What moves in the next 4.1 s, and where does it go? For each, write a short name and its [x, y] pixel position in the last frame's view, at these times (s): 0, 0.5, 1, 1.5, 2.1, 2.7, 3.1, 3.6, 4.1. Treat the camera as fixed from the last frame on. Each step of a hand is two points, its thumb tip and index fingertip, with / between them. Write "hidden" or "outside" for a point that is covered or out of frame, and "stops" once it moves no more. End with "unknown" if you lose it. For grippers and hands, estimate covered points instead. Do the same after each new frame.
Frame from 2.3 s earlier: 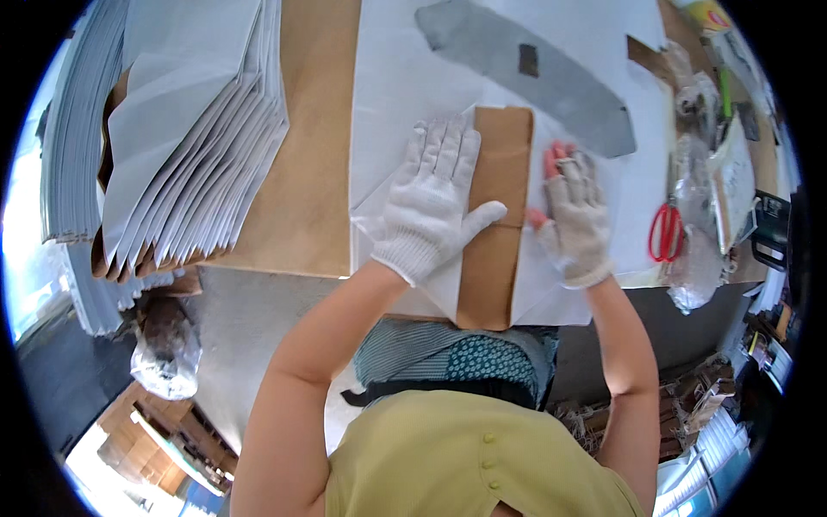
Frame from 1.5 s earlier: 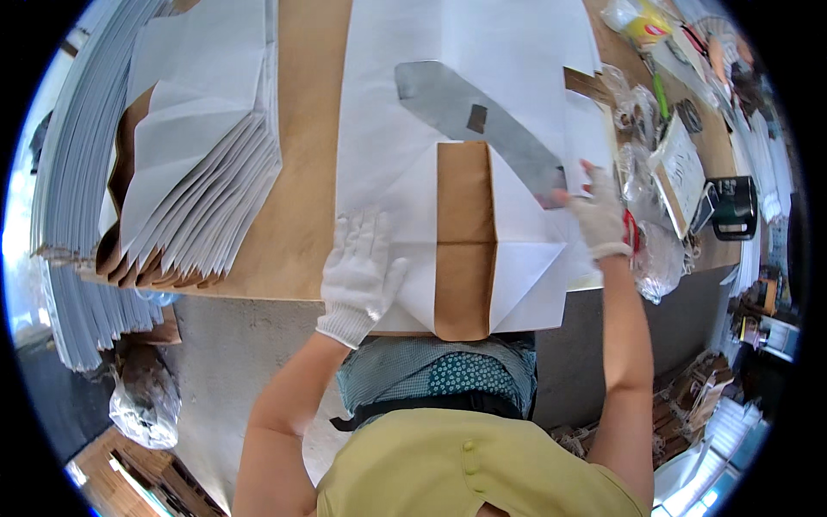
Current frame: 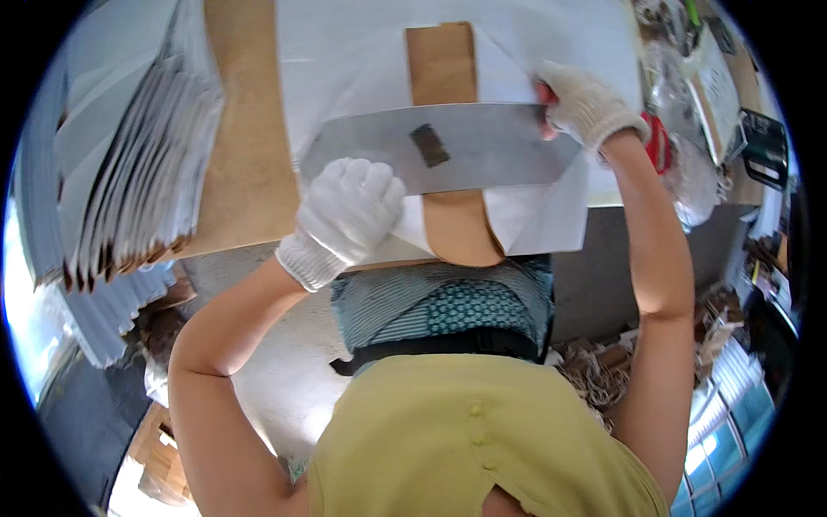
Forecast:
grey metal template plate: [432, 146] [431, 146] [456, 110] [436, 137] [462, 145] [479, 151] [492, 131] outside outside
white paper bag with brown lining: [439, 71] [431, 77] [434, 57] [435, 52] [438, 4] outside outside [98, 31] [101, 51]
left hand: [379, 209]/[385, 193] [395, 196]/[388, 190] [394, 123]/[389, 88] [432, 186]/[441, 171] [417, 127]/[421, 93] [292, 166]/[323, 174] [309, 184]/[341, 182] unknown
right hand: [552, 116]/[549, 94] [545, 182]/[547, 147] [542, 153]/[537, 68] [537, 141]/[526, 109] [518, 119]/[508, 91] [600, 177]/[608, 154] [612, 163]/[604, 167] [697, 87]/[693, 67] [594, 273]/[590, 223]

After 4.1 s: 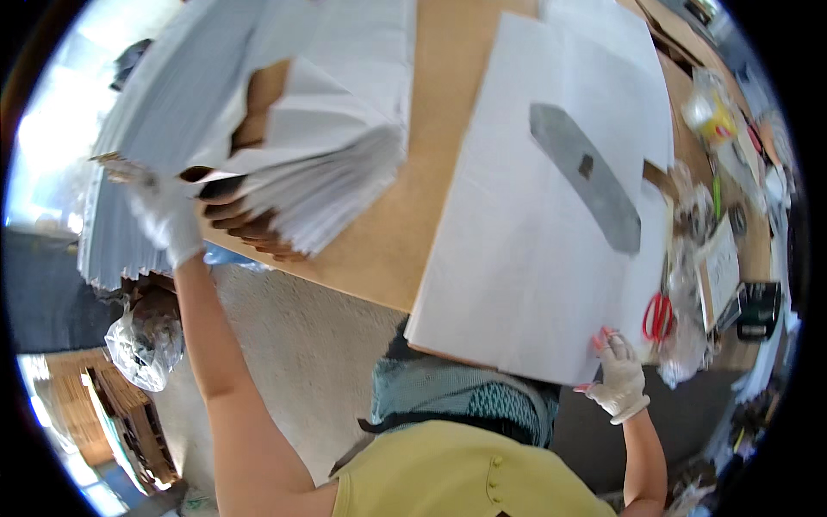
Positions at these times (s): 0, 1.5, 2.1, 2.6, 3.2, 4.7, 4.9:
white paper bag with brown lining: [536, 207] [534, 195] [552, 170] [586, 194] [581, 209] [529, 223] [525, 225]
left hand: [165, 180]/[154, 175] [509, 232]/[505, 208] [510, 269]/[527, 232] [557, 287]/[586, 265] [588, 318]/[583, 306] [488, 240]/[488, 214] [480, 241]/[476, 208]
right hand: [596, 375]/[599, 337] [596, 229]/[610, 201] [598, 249]/[609, 225] [636, 280]/[639, 276] [629, 307]/[627, 299] [543, 276]/[566, 237] [534, 252]/[545, 219]

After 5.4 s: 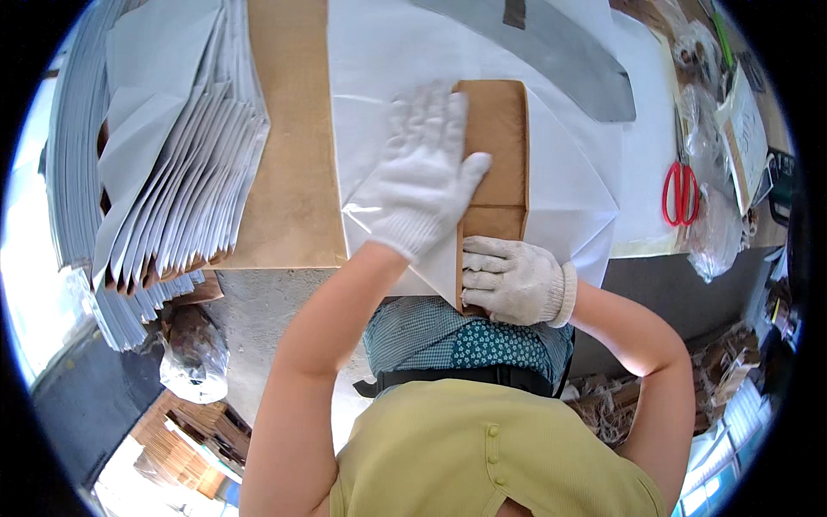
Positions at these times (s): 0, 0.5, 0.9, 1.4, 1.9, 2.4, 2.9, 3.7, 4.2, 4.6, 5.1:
grey metal template plate: [523, 28] [521, 33] [536, 191] [487, 205] [483, 198] [497, 174] [582, 200] [514, 201] [491, 202] [546, 165] [545, 28]
white paper bag with brown lining: [478, 110] [497, 72] [497, 72] [497, 72] [501, 133] [495, 121] [489, 92] [486, 98] [495, 80] [480, 32] [112, 91]
left hand: [481, 155]/[453, 90] [448, 229]/[422, 168] [399, 247]/[385, 199] [377, 242]/[375, 226] [443, 250]/[444, 241] [453, 211]/[448, 173] [462, 186]/[476, 167] [488, 187]/[490, 148] [348, 240]/[347, 210] [312, 227]/[330, 214] [46, 238]/[60, 230]
right hand: [494, 308]/[468, 291] [628, 116]/[638, 108] [666, 212]/[661, 188] [609, 204]/[618, 187] [589, 204]/[590, 172] [576, 226]/[582, 193] [586, 220]/[591, 162] [518, 166]/[513, 133] [615, 204]/[618, 170] [644, 214]/[645, 191] [688, 170]/[694, 143]

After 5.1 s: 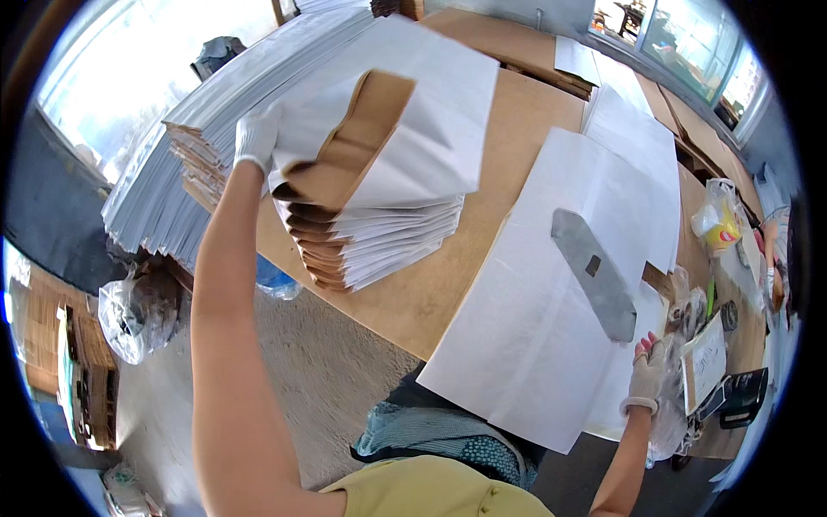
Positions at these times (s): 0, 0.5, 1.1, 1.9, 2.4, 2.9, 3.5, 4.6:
grey metal template plate: [593, 268] [593, 268] [629, 203] [631, 144] [635, 149] [588, 251] stops
white paper bag with brown lining: [394, 116] [431, 140] stops
white paper bag with brown lining: [549, 284] [565, 277] [602, 227] [618, 168] [619, 165] [558, 275] [556, 296] [572, 286]
stack of flat white paper bags: [636, 149] [636, 149] [636, 149] [636, 149] [615, 172] [563, 275] [556, 304] [561, 308]
left hand: [286, 107]/[283, 118] [348, 318]/[352, 328] [535, 248]/[518, 259] [503, 241]/[509, 221] [504, 237]/[506, 222] [493, 290]/[497, 259] [475, 310]/[476, 291] [504, 296]/[488, 305]
right hand: [643, 347]/[651, 335] [591, 415]/[583, 427] [640, 315]/[637, 327] [613, 227]/[626, 200] [619, 221]/[618, 214] [551, 359]/[563, 331] [611, 370]/[615, 365] [624, 351]/[625, 345]

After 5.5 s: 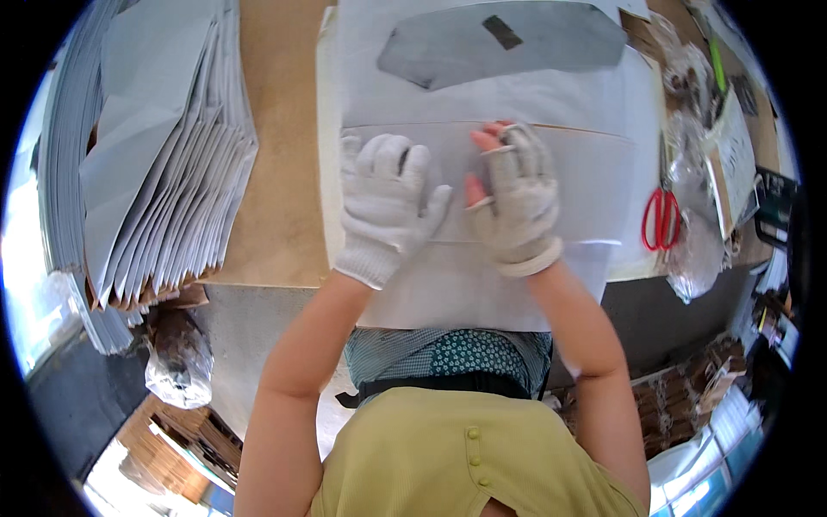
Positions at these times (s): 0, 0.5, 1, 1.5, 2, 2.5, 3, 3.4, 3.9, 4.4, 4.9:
grey metal template plate: [501, 36] [501, 36] [501, 36] [501, 36] [501, 36] [501, 36] [501, 36] [501, 36] [501, 36] [507, 39] [548, 194]
white paper bag with brown lining: [485, 110] [504, 57] [545, 103] [526, 109] [524, 132] [500, 148] [499, 142] [481, 147] [490, 134] [493, 91] [493, 91]
left hand: [435, 188]/[421, 157] [469, 231]/[478, 175] [524, 314]/[551, 303] [561, 267]/[559, 248] [542, 229]/[543, 212] [555, 169]/[531, 162] [533, 146]/[510, 115] [414, 205]/[405, 147] [479, 184]/[464, 117] [441, 241]/[423, 174] [385, 263]/[375, 215]
right hand: [483, 182]/[486, 135] [633, 183]/[637, 162] [640, 262]/[642, 249] [643, 244]/[639, 232] [606, 264]/[619, 236] [563, 265]/[576, 230] [538, 240]/[565, 190] [513, 189]/[518, 138] [486, 332]/[459, 312] [583, 58]/[613, 25] [669, 220]/[670, 190]

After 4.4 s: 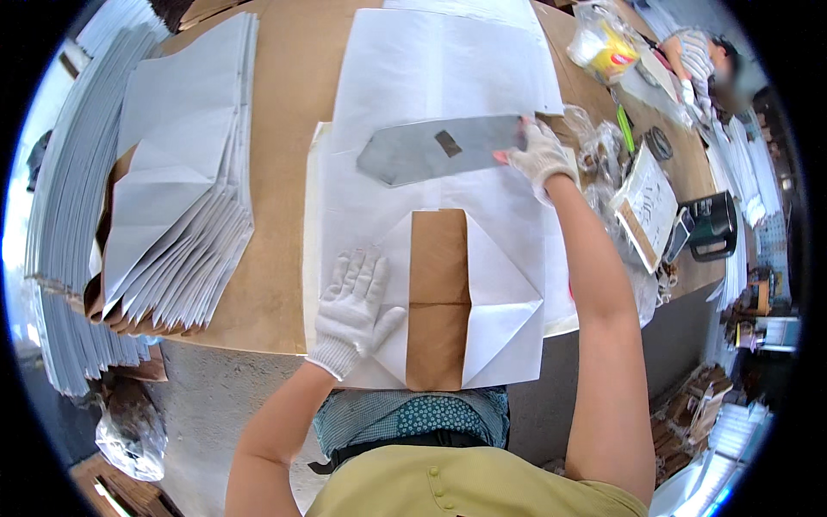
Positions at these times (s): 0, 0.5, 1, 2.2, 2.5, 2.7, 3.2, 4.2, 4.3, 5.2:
grey metal template plate: [447, 145] [483, 266] [420, 298] [440, 268] [496, 283] [424, 290] [424, 290] [489, 256] [502, 245] [401, 190]
white paper bag with brown lining: [437, 187] [437, 187] [437, 187] [429, 230] [426, 224] [421, 224] [412, 222] [383, 192] [356, 189] [157, 178]
white paper bag with brown lining: hidden hidden hidden hidden hidden hidden hidden [496, 336] [496, 336] [425, 213]
left hand: [400, 307]/[385, 255] [356, 328]/[348, 287] [334, 326]/[336, 309] [397, 276]/[383, 227] [396, 278]/[402, 263] [405, 298]/[419, 287] [402, 284]/[403, 254] [239, 312]/[244, 292] [187, 318]/[193, 289] [183, 350]/[170, 327]
right hand: [504, 153]/[529, 119] [588, 262]/[586, 239] [522, 282]/[530, 268] [493, 295]/[493, 236] [502, 300]/[496, 248] [496, 301]/[492, 266] [430, 274]/[424, 248] [576, 265]/[579, 243] [591, 255]/[591, 237] [541, 381]/[533, 362]

